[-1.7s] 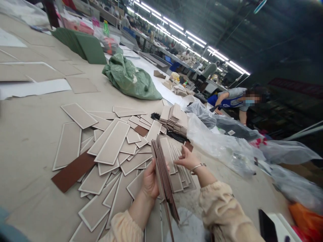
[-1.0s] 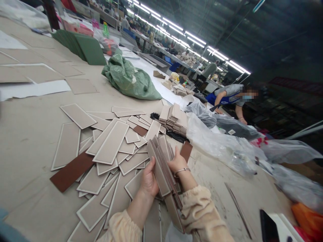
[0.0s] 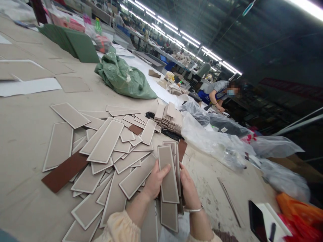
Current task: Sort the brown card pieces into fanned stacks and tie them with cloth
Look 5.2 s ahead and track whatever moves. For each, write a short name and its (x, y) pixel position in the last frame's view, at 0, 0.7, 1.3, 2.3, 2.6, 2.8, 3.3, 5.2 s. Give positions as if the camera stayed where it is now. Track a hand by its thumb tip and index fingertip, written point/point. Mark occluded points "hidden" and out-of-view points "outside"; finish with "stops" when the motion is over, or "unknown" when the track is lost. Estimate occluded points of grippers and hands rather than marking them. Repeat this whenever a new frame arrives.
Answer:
stack of brown and beige cards: (170, 178) (196, 191) (223, 210) outside outside hidden hidden hidden
thin stack of brown-backed cards: (182, 149) (182, 149) (182, 149) (182, 149) (182, 149) (182, 149) (180, 152) (124, 170)
left hand: (170, 166)/(167, 155) (187, 203)/(185, 168) (188, 192)/(187, 173) (186, 197)/(186, 185) (174, 174)/(176, 169) (161, 162)/(162, 157) (159, 162)/(160, 156) (116, 162)/(129, 163)
right hand: (179, 171)/(179, 162) (187, 197)/(195, 186) (215, 214)/(240, 200) outside (237, 230)/(241, 219) (196, 171)/(202, 168) (175, 157)/(186, 150) (159, 147)/(163, 147)

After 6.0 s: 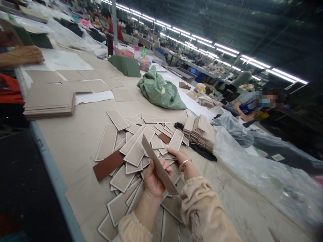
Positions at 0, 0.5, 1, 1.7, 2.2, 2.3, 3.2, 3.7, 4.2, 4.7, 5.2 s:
thin stack of brown-backed cards: (159, 165) (165, 188) (191, 183) (189, 188) (186, 180) (185, 181) (197, 193) (183, 174) (187, 180) stops
bunch of beige and brown cards: hidden (174, 165) (217, 197) (211, 212) (216, 202) (206, 193) (208, 191) (209, 196) (243, 191) (226, 199) (223, 195)
left hand: (152, 159)/(158, 162) (161, 178)/(166, 184) (194, 181)/(196, 178) (197, 185)/(194, 184) (188, 175)/(191, 175) (188, 175)/(191, 175) (200, 189)/(201, 186) (182, 167)/(185, 166) (189, 172)/(190, 171) (192, 175)/(191, 171) (190, 173)/(191, 170)
right hand: (166, 149)/(166, 151) (179, 161)/(179, 159) (225, 189)/(218, 179) (216, 204)/(229, 197) (222, 190)/(215, 192) (208, 180)/(205, 181) (194, 189)/(195, 175) (211, 206)/(216, 185) (232, 195)/(238, 190) (229, 200)/(238, 195) (220, 203)/(228, 201)

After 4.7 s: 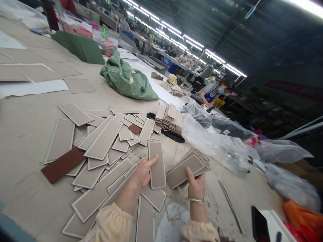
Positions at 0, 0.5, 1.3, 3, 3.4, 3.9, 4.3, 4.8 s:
thin stack of brown-backed cards: (156, 163) (155, 163) (176, 177) outside outside hidden hidden hidden
bunch of beige and brown cards: (188, 169) (186, 167) (177, 197) outside outside outside outside outside
left hand: (159, 157)/(160, 154) (157, 155)/(160, 153) (174, 171)/(177, 174) outside outside outside outside outside
right hand: (189, 169)/(196, 164) (183, 173)/(190, 170) (180, 202)/(192, 185) unknown

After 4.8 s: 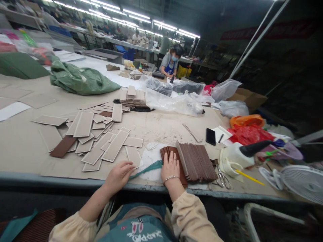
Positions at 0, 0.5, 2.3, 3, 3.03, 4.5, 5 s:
stack of brown and beige cards: hidden (119, 146) (128, 150) (131, 137) (132, 135) (133, 132) (138, 126)
left hand: (133, 169)/(136, 168) (110, 151)/(99, 146) (121, 149)/(123, 145) (128, 133)/(132, 129) (128, 132)/(132, 128) (125, 122)/(134, 125) (120, 121)/(129, 123)
right hand: (165, 167)/(167, 154) (156, 182)/(155, 170) unknown

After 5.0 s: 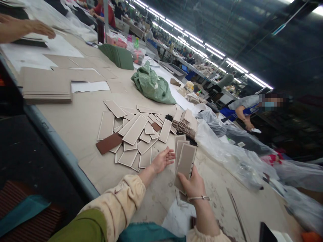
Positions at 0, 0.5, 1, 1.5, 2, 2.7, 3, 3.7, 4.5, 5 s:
stack of brown and beige cards: (184, 165) (180, 169) (203, 166) (172, 160) (158, 145) (164, 165) (156, 160) (145, 151) (174, 169) (170, 157)
fanned bunch of beige cards: hidden hidden hidden hidden hidden hidden hidden (177, 162) (181, 170) (184, 178)
left hand: (169, 147)/(174, 153) (166, 145)/(167, 145) (172, 150)/(176, 152) (175, 153)/(175, 151) (154, 136)/(161, 137) (161, 153)/(173, 156) (150, 152)/(162, 154) (144, 136)/(157, 139) (174, 155)/(179, 159) (168, 146)/(173, 149)
right hand: (179, 173)/(185, 162) (176, 171)/(179, 166) (188, 168)/(192, 166) unknown

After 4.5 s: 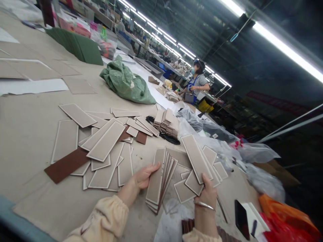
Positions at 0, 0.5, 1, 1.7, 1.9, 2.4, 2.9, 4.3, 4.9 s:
stack of brown and beige cards: (160, 179) (155, 166) (157, 168) (158, 170) (159, 179) (163, 175) (196, 185) outside outside
fanned bunch of beige cards: (168, 177) (172, 185) (185, 185) (170, 170) hidden hidden hidden hidden hidden
left hand: (159, 162)/(164, 166) (151, 154)/(157, 155) (154, 156)/(157, 155) (156, 157)/(159, 157) (160, 160)/(161, 157) (150, 152)/(151, 151) (161, 167)/(163, 152) outside/(196, 231) outside

